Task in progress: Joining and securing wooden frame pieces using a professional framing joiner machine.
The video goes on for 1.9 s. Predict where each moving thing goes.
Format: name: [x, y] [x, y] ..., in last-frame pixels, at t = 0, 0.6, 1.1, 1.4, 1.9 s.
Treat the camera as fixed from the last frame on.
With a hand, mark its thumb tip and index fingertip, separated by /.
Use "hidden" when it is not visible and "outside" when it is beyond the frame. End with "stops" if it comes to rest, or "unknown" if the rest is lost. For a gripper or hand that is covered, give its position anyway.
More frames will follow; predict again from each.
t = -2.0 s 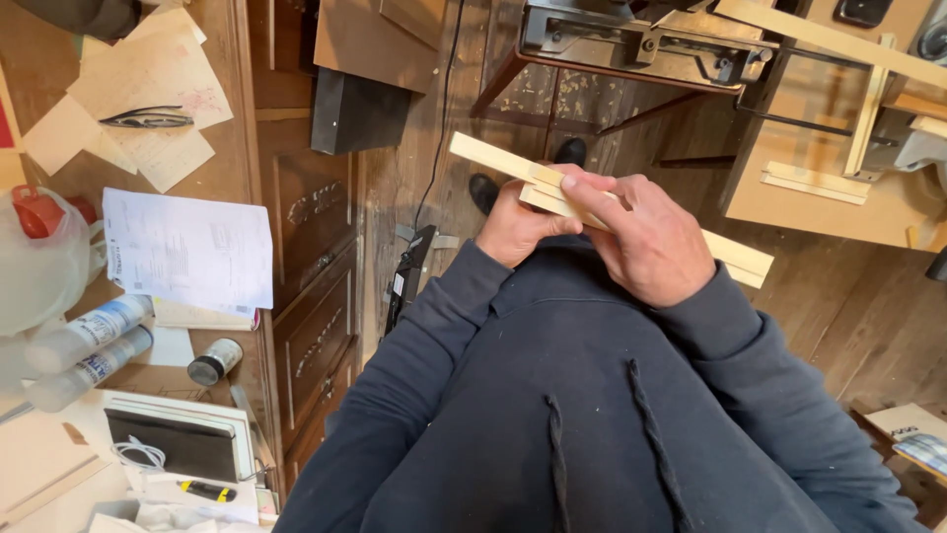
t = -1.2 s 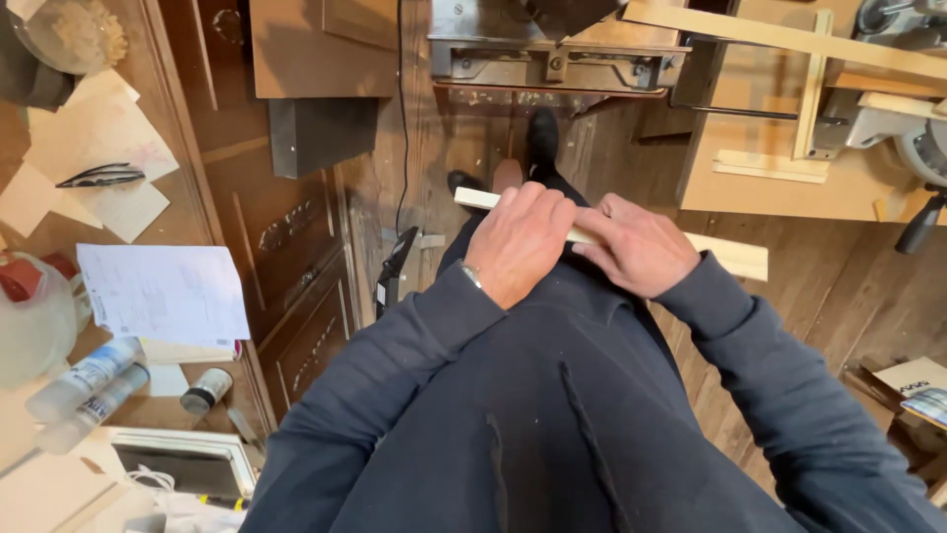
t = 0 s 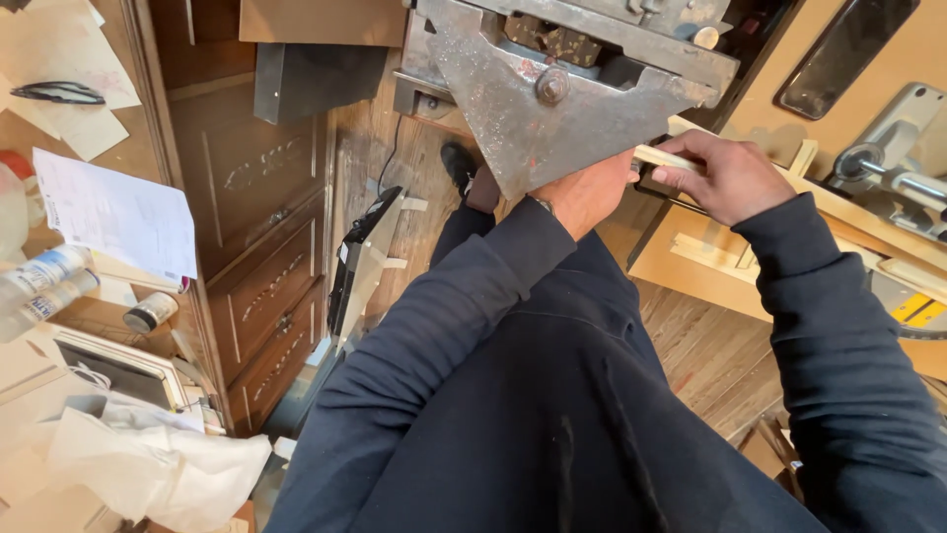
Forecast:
short pale wooden frame strip: [658, 157] [681, 159] stops
short pale wooden frame strip: [664, 163] [686, 165] stops
long pale wooden strip: [866, 222] [866, 222] [877, 225] [906, 218] [900, 250]
left hand: [636, 165]/[628, 139] [624, 153]/[632, 122] [632, 160]/[631, 131] [628, 158]/[628, 131] [612, 159]/[617, 125]
right hand: [653, 175]/[660, 154] [683, 178]/[708, 156] [729, 147]/[752, 127] [776, 157]/[784, 150] [737, 166]/[761, 135]

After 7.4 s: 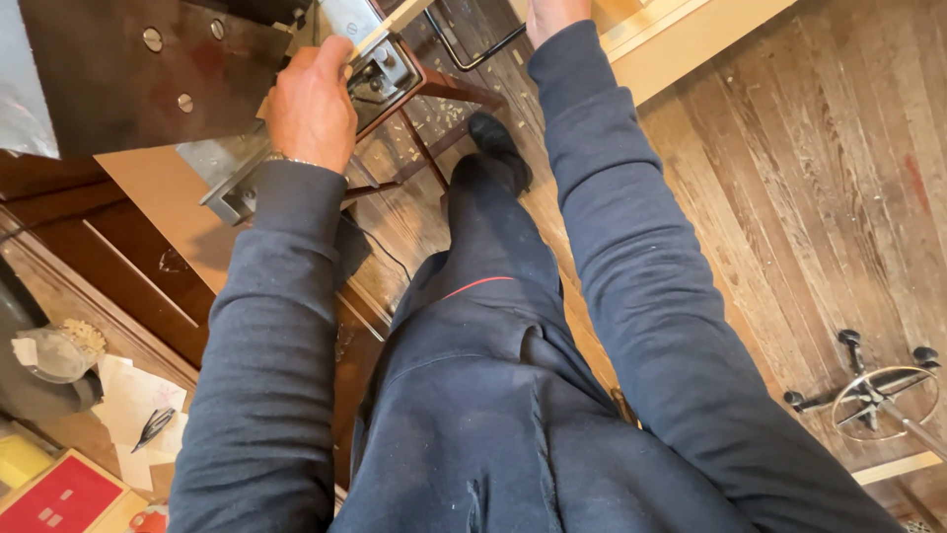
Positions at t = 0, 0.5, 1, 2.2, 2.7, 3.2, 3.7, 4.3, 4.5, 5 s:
short pale wooden frame strip: [397, 21] [398, 27] [416, 34] [472, 38] [481, 36] [479, 32] [478, 34] [460, 32] [456, 35] [453, 47]
short pale wooden frame strip: [402, 22] [403, 27] [425, 29] [479, 34] [490, 32] [487, 29] [486, 30] [470, 26] [467, 28] [465, 39]
left hand: [337, 66]/[346, 52] [340, 73]/[349, 58] [372, 76]/[377, 56] [443, 107]/[426, 89] [454, 112]/[438, 88] [454, 106]/[437, 85] [454, 95]/[433, 85] [428, 99]/[405, 82] [434, 100]/[414, 88] [418, 98]/[398, 83]

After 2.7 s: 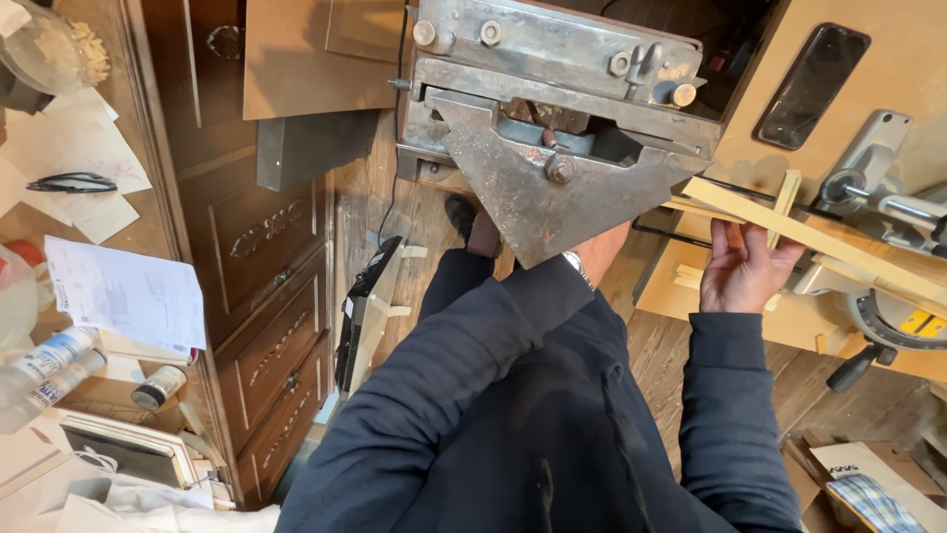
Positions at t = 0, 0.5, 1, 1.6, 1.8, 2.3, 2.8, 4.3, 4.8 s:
short pale wooden frame strip: [678, 203] [680, 201] [679, 201] [677, 196] [670, 190] [661, 195] [653, 191] stops
short pale wooden frame strip: [685, 209] [687, 207] [686, 206] [687, 202] [681, 196] [674, 202] [667, 197] stops
left hand: [605, 216]/[611, 188] [608, 212]/[612, 185] [619, 210]/[612, 186] [617, 214]/[611, 180] [616, 213]/[607, 184] [616, 210]/[609, 179] [613, 208]/[605, 178] [616, 206]/[608, 177] [617, 204]/[611, 167]

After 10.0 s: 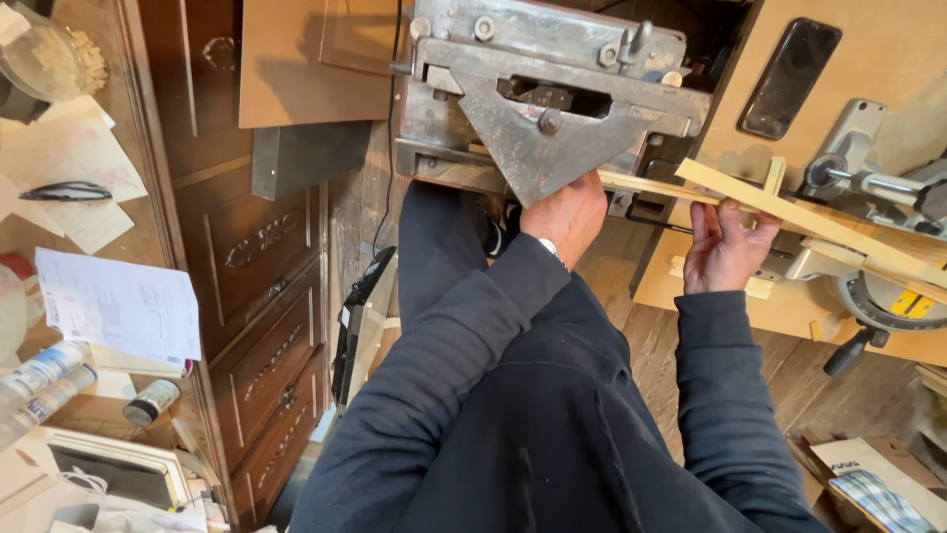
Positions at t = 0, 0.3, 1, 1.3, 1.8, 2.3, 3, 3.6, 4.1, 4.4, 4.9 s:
short pale wooden frame strip: [617, 179] [617, 179] [619, 169] [620, 174] [741, 244] [699, 255] [675, 323] [697, 405] [638, 374] [634, 350] [609, 314]
short pale wooden frame strip: [629, 185] [628, 185] [633, 174] [637, 183] [762, 255] [730, 275] [710, 365] [736, 499] [673, 478] [669, 438] [712, 369]
left hand: [582, 195]/[570, 173] [581, 194]/[571, 173] [587, 191]/[579, 172] [585, 183]/[577, 168] [583, 189]/[575, 175] [586, 185]/[579, 184] [579, 166]/[571, 159] [565, 277]/[587, 267] [562, 397]/[566, 358] [550, 377]/[559, 357] [567, 377]/[571, 356]
right hand: [730, 203]/[755, 199] [732, 203]/[753, 200] [729, 207]/[757, 201] [729, 203]/[758, 195] [833, 276]/[849, 281] [778, 307]/[771, 306] [726, 387]/[723, 386] [791, 454]/[820, 438] [714, 379]/[751, 336] [687, 355]/[712, 322] [706, 384]/[711, 378]

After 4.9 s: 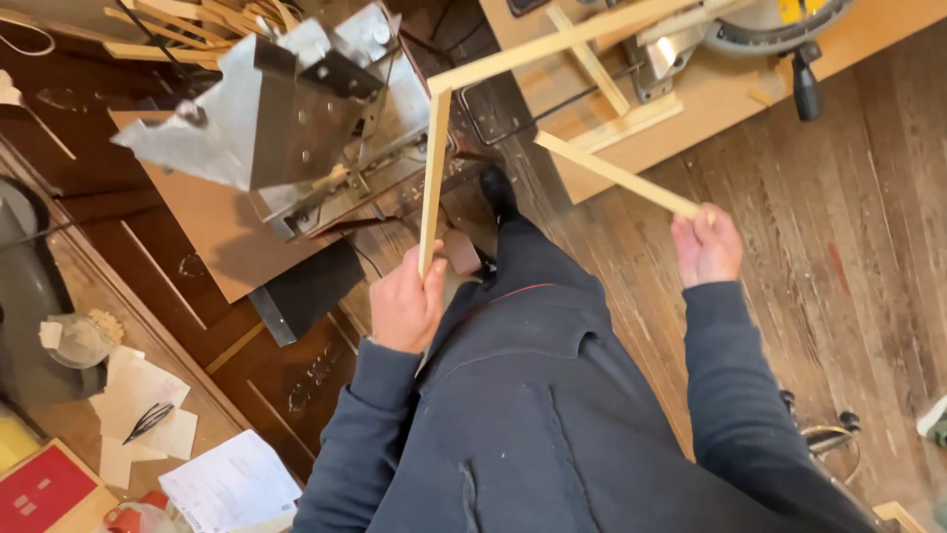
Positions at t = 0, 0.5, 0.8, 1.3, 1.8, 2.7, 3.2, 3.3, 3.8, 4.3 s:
short pale wooden frame strip: [434, 185] [485, 139] [491, 134] [433, 149] [424, 155] [539, 192] [334, 280] [321, 289] [287, 296] [285, 290]
short pale wooden frame strip: [621, 178] [564, 52] [575, 56] stops
long pale wooden strip: [644, 13] [644, 13] [644, 13] [723, 33] [774, 41] [676, 132] [580, 181] [558, 178] [480, 191] [454, 190]
left hand: [446, 258]/[440, 240] [479, 223]/[470, 210] [477, 218]/[470, 217] [443, 234]/[439, 228] [432, 244]/[427, 238] [493, 238]/[492, 238] [291, 320]/[294, 313] [266, 321]/[270, 309] [225, 329]/[228, 311] [229, 320]/[229, 304]
right hand: [696, 208]/[697, 200] [621, 138]/[618, 136] [673, 115]/[671, 117] outside/[701, 13] outside/[768, 50] [729, 105]/[671, 145] [773, 68]/[735, 103] [731, 68]/[709, 94] [552, 136]/[585, 138] [320, 202]/[333, 160]

